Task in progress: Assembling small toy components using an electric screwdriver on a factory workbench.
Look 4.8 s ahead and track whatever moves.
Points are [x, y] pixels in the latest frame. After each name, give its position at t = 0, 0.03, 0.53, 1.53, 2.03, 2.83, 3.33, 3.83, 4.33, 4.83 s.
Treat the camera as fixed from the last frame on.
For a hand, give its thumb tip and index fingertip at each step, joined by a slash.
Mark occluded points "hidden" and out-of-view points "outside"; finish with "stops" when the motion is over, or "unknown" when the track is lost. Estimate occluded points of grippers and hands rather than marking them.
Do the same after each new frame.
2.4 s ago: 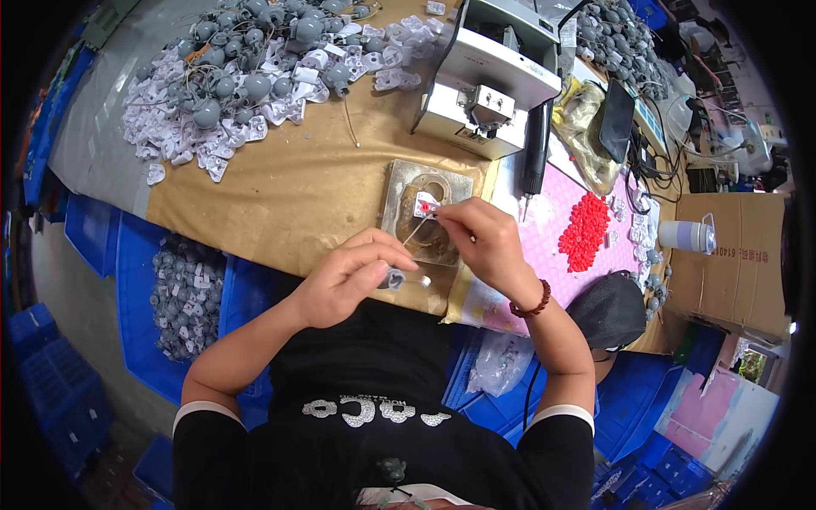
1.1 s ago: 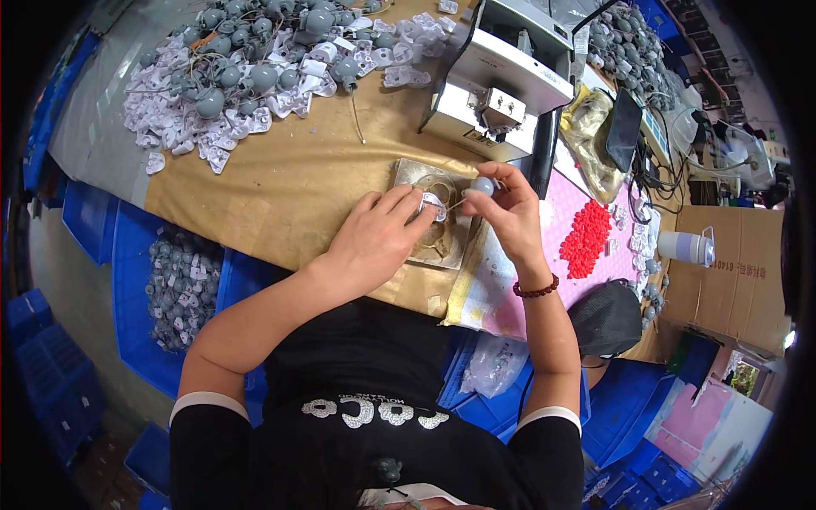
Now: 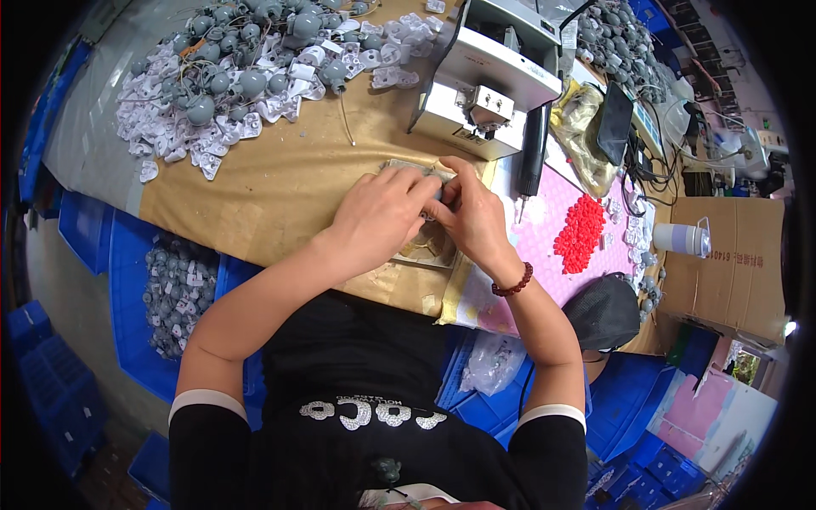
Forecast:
black electric screwdriver: [533, 149] [533, 149] [533, 141] [574, 82] [569, 131] [567, 158] [560, 146] [536, 153] stops
gray toy balls joined by string: [437, 194] [438, 194] [433, 196] [433, 201] [429, 202] [433, 199] [435, 198] [435, 206] [267, 268] hidden
left hand: [415, 221]/[430, 195] [417, 220]/[431, 194] [421, 214]/[430, 190] [421, 215]/[429, 190] [420, 216]/[427, 192] [420, 214]/[425, 194] [420, 216]/[426, 189] [419, 220]/[427, 199] [259, 282]/[270, 260] [308, 176]/[316, 149]
right hand: [421, 202]/[444, 170] [424, 201]/[445, 168] [528, 136]/[549, 122] [484, 98]/[504, 87] [447, 161]/[465, 156] [439, 185]/[476, 135] [547, 153]/[557, 143] [447, 170]/[442, 171] [520, 196]/[517, 188] [571, 208]/[569, 200]

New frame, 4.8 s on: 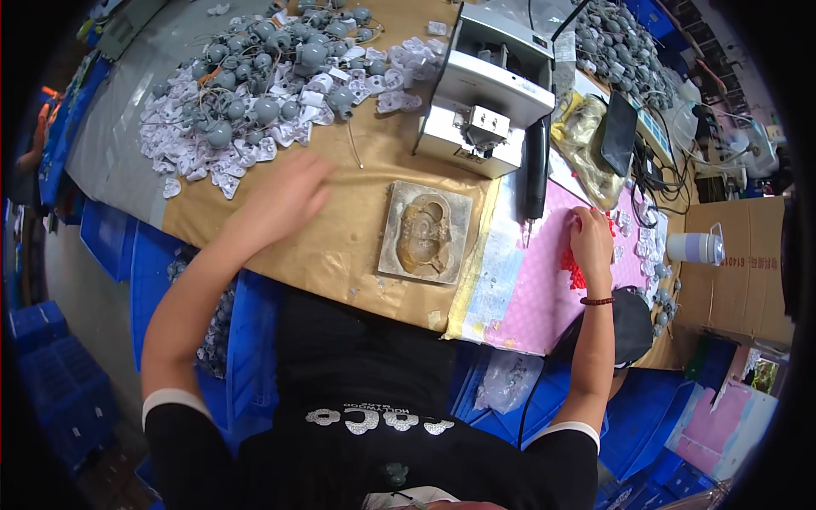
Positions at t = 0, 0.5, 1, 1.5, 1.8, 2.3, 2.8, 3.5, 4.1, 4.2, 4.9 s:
small white plastic plate: hidden hidden [351, 244] [429, 226] [423, 225] stops
gray toy balls joined by string: hidden hidden hidden hidden hidden [314, 36] [368, 57] [402, 167] [395, 278] [395, 278] [390, 240]
gray toy balls joined by string: hidden hidden hidden hidden hidden hidden [381, 144] [354, 141] [327, 139] stops
left hand: [319, 196]/[326, 171] [345, 212]/[361, 194] [346, 254]/[355, 230] [423, 238]/[433, 210] [365, 141]/[380, 109] [308, 50]/[318, 19] [371, 78]/[381, 28] [365, 209]/[418, 123] [405, 281]/[409, 276] [404, 282]/[408, 277] [380, 262]/[395, 253]
right hand: [579, 222]/[577, 214] [582, 226]/[578, 221] [572, 219]/[570, 210] [442, 233]/[445, 226] [432, 240]/[432, 228] [436, 239]/[439, 216] [467, 221]/[476, 194] [417, 195]/[430, 130] [445, 231]/[441, 222] [442, 230]/[439, 222] [449, 253]/[431, 230]

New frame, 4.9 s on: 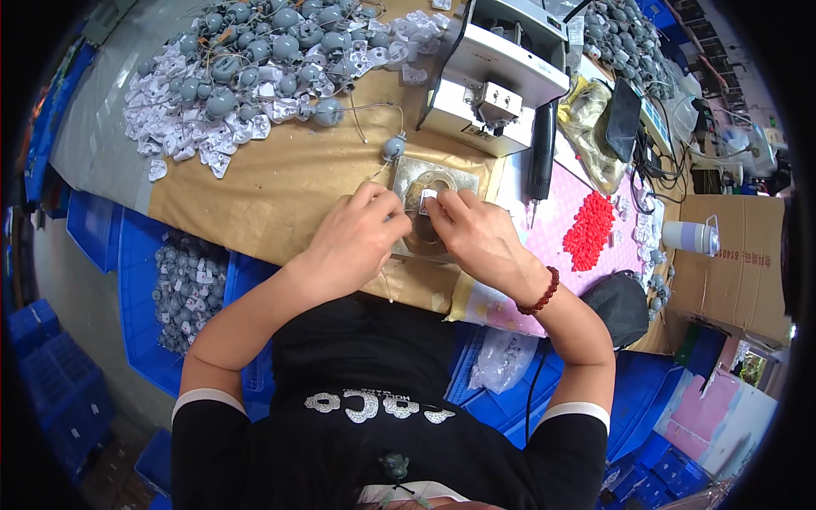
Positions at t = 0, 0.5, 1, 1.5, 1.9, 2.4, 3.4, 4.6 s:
black electric screwdriver: [542, 150] [542, 150] [542, 150] [542, 150] [542, 150] [542, 150] [662, 151] [585, 134]
gray toy balls joined by string: [393, 219] [500, 220] [480, 233] [503, 207] [461, 203] [440, 189] [442, 192] [437, 198]
left hand: [382, 242]/[398, 233] [386, 248]/[404, 238] [399, 231]/[424, 204] [397, 231]/[426, 205] [404, 230]/[425, 208] [415, 220]/[427, 196] [425, 210]/[432, 190] [426, 209]/[433, 182]
right hand: [453, 233]/[435, 208] [444, 228]/[442, 215] [489, 222]/[480, 198] [490, 209]/[500, 193] [462, 218]/[459, 174] [442, 203]/[449, 164] [591, 144]/[633, 69] [473, 155]/[521, 83]

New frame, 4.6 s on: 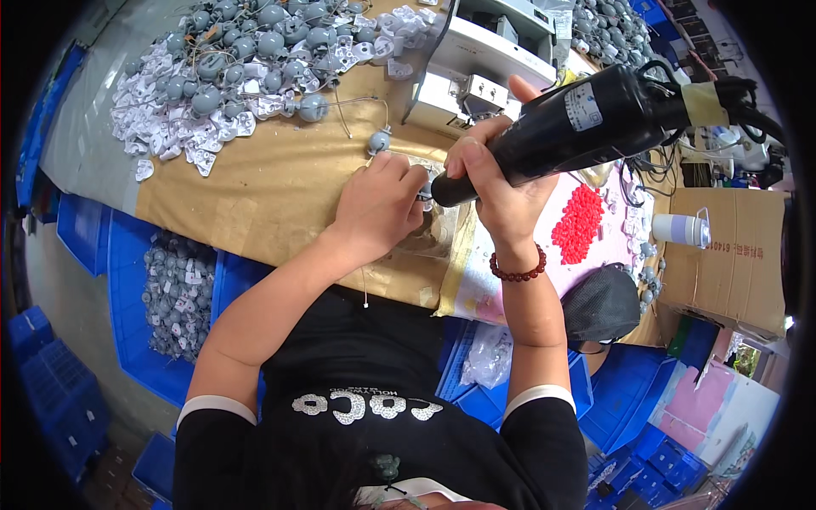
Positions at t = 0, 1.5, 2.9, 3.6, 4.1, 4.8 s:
black electric screwdriver: [574, 125] [531, 139] stops
gray toy balls joined by string: [312, 108] [312, 108] [312, 108] [312, 108] [334, 105] [378, 276]
small white plastic plate: hidden hidden [223, 175] [423, 202] [413, 197] [417, 198]
left hand: [413, 204]/[420, 177] [415, 210]/[420, 185] [221, 183]/[219, 170] [417, 213]/[431, 190] [348, 114]/[346, 96] [410, 223]/[425, 226]
right hand: [460, 146]/[508, 74] [540, 143]/[552, 128] [570, 203]/[569, 199] [534, 200]/[534, 188] [420, 214]/[420, 203] [438, 215]/[436, 202]

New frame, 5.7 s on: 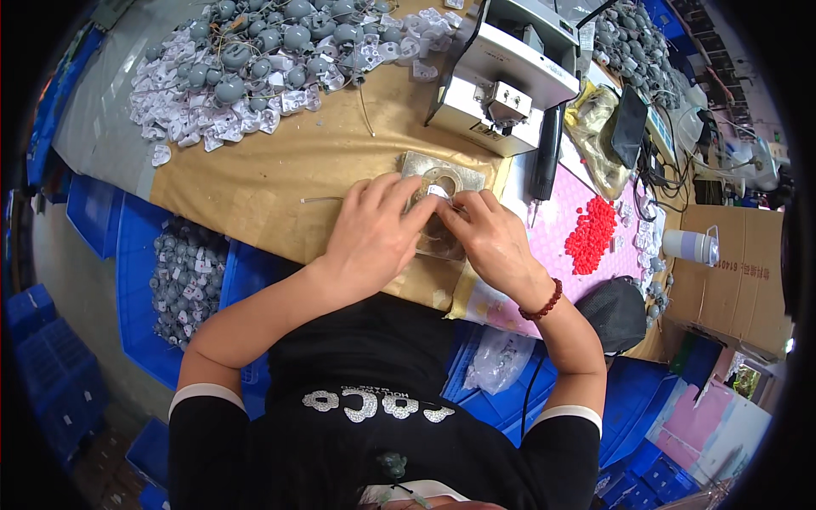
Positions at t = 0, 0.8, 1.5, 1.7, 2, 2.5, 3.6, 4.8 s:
black electric screwdriver: [548, 153] [548, 153] [548, 153] [549, 143] [597, 134] [643, 67] [590, 171] [549, 153]
gray toy balls joined by string: hidden [462, 188] [446, 201] [449, 199] [448, 193] [448, 190] [443, 195] [447, 187]
left hand: [412, 235]/[431, 202] [419, 229]/[436, 205] [433, 209]/[446, 183] [434, 206]/[447, 184] [433, 207]/[444, 185] [434, 206]/[445, 181] [432, 205]/[437, 187] [431, 206]/[436, 176]
right hand: [462, 230]/[441, 202] [460, 194]/[459, 178] [472, 178]/[490, 148] [546, 140]/[571, 123] [568, 141]/[606, 129] [552, 50]/[603, 23] [453, 180]/[519, 112] [528, 161]/[538, 145]

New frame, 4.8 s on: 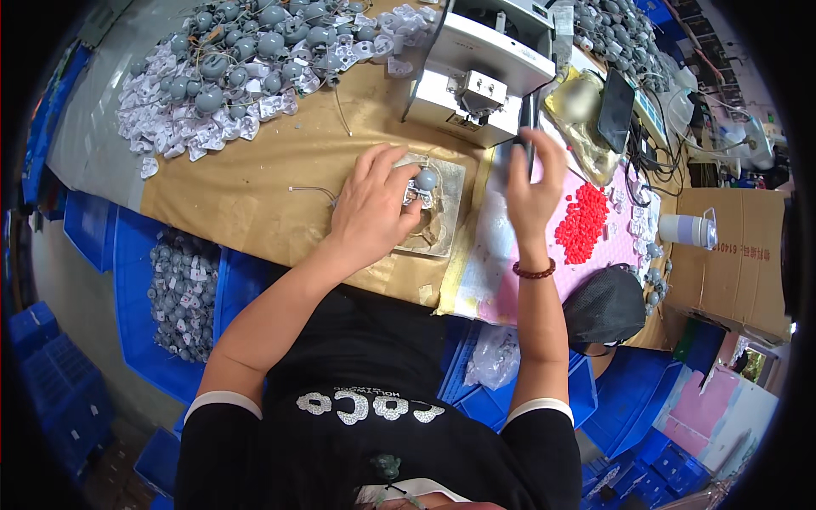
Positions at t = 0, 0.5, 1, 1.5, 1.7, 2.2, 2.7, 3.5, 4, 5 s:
small white plastic plate: hidden hidden hidden hidden [311, 154] [417, 194] stops
gray toy balls joined by string: hidden hidden hidden hidden hidden [318, 36] [321, 43] [390, 363] [394, 396] [342, 256]
left hand: [412, 201]/[415, 170] [416, 205]/[421, 182] [219, 298]/[225, 278] [274, 126]/[273, 104] [314, 174]/[312, 150] [407, 182]/[416, 146] [322, 56]/[317, 20] [350, 349]/[413, 312] [439, 392]/[442, 396] [351, 214]/[373, 213]
right hand: [510, 150]/[520, 133] [454, 149]/[446, 154] [542, 183]/[541, 175] [571, 203]/[566, 194] [571, 205]/[566, 195] [574, 205]/[569, 194] [431, 209]/[436, 202] [417, 208]/[420, 200] [418, 206]/[419, 191] [432, 247]/[420, 230]

